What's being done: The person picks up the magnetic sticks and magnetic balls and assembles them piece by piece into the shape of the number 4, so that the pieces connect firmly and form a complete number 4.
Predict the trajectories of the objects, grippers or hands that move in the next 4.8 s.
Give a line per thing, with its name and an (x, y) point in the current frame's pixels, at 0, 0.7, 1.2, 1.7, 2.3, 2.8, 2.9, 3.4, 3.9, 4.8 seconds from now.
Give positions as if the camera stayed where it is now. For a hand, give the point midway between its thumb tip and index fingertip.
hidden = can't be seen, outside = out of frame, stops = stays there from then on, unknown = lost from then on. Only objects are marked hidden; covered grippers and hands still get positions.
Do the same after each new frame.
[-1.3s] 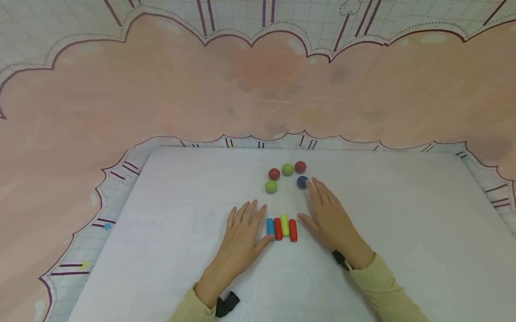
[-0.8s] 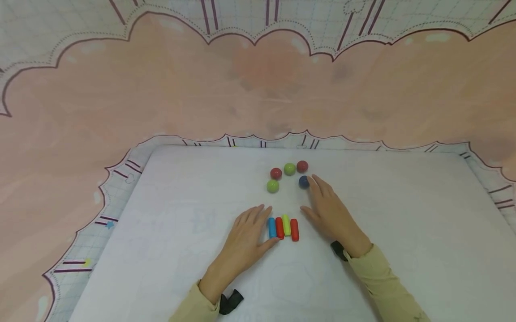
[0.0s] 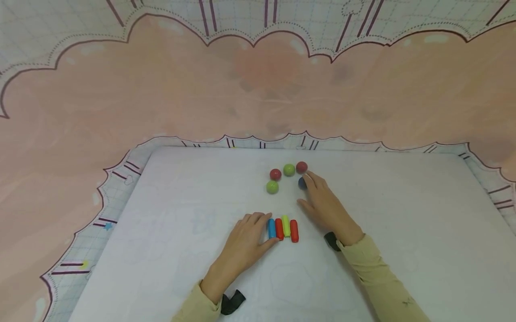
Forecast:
blue magnetic stick: (272, 229) (272, 229) (272, 229) (271, 229) (267, 227) (266, 225) (266, 223) (266, 219) (269, 214) (272, 210)
dark blue magnetic ball: (302, 183) (302, 183) (303, 189) (303, 190) (306, 189) (308, 190) (308, 190) (309, 193) (308, 197) (306, 204)
left hand: (269, 228) (270, 229) (269, 230) (269, 230) (265, 226) (264, 225) (264, 224) (262, 221) (266, 216) (268, 213)
right hand: (295, 189) (296, 185) (295, 189) (295, 190) (298, 189) (299, 190) (300, 190) (299, 194) (299, 198) (296, 205)

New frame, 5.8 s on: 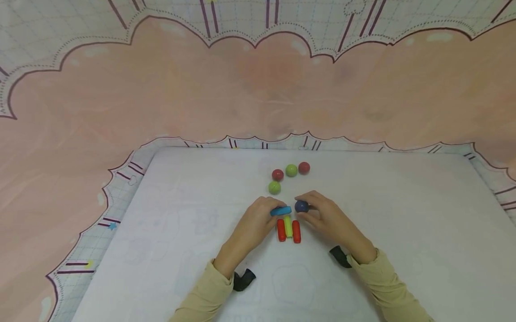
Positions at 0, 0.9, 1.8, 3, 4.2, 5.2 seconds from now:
blue magnetic stick: (281, 211) (283, 210) (288, 206) (293, 206) (292, 207) hidden
left hand: (279, 214) (278, 214) (275, 208) (271, 190) stops

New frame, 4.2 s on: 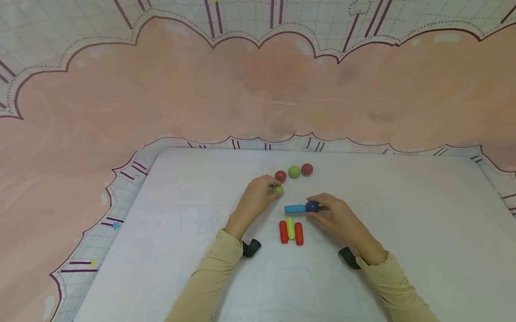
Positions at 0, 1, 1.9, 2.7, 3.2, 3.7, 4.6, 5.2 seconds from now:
green magnetic ball: (278, 191) (279, 190) (272, 193) (269, 202) (270, 205) stops
left hand: (275, 190) (276, 189) (269, 193) (266, 203) (267, 206) stops

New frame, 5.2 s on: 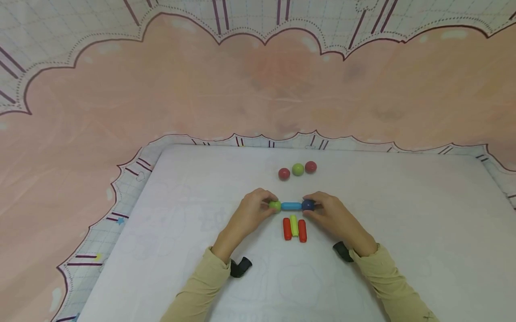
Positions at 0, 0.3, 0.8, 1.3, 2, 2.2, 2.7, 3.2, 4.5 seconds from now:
left hand: (272, 207) (272, 207) (272, 207) (274, 210) (279, 223) (280, 226) (283, 229) (283, 229) (279, 222)

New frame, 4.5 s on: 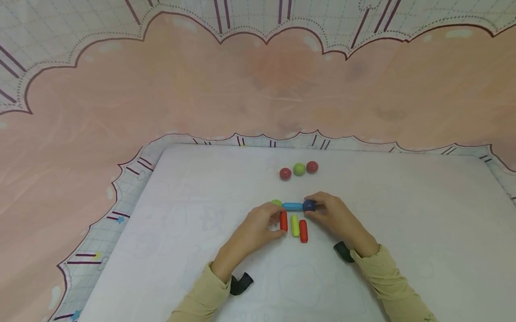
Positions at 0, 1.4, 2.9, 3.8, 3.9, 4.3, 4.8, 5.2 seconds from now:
red magnetic stick: (283, 221) (270, 196) (275, 189) stops
left hand: (280, 223) (267, 197) (270, 190) (271, 191) (271, 191) (269, 192) (271, 200) (273, 205)

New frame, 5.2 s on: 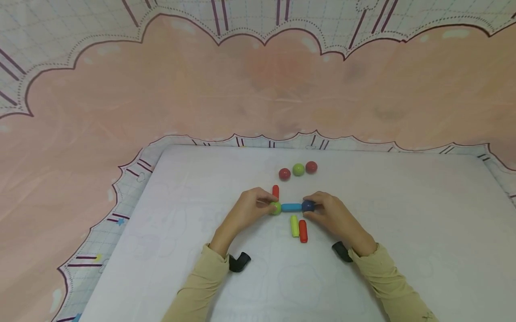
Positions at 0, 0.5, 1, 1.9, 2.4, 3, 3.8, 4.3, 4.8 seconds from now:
red magnetic stick: (303, 231) (303, 231) (303, 231) (303, 231) (303, 231) (303, 230) (306, 214) (306, 200) (304, 192)
right hand: (298, 208) (298, 209) (298, 208) (298, 219) (295, 230) (295, 232) (300, 217) (299, 202) (297, 194)

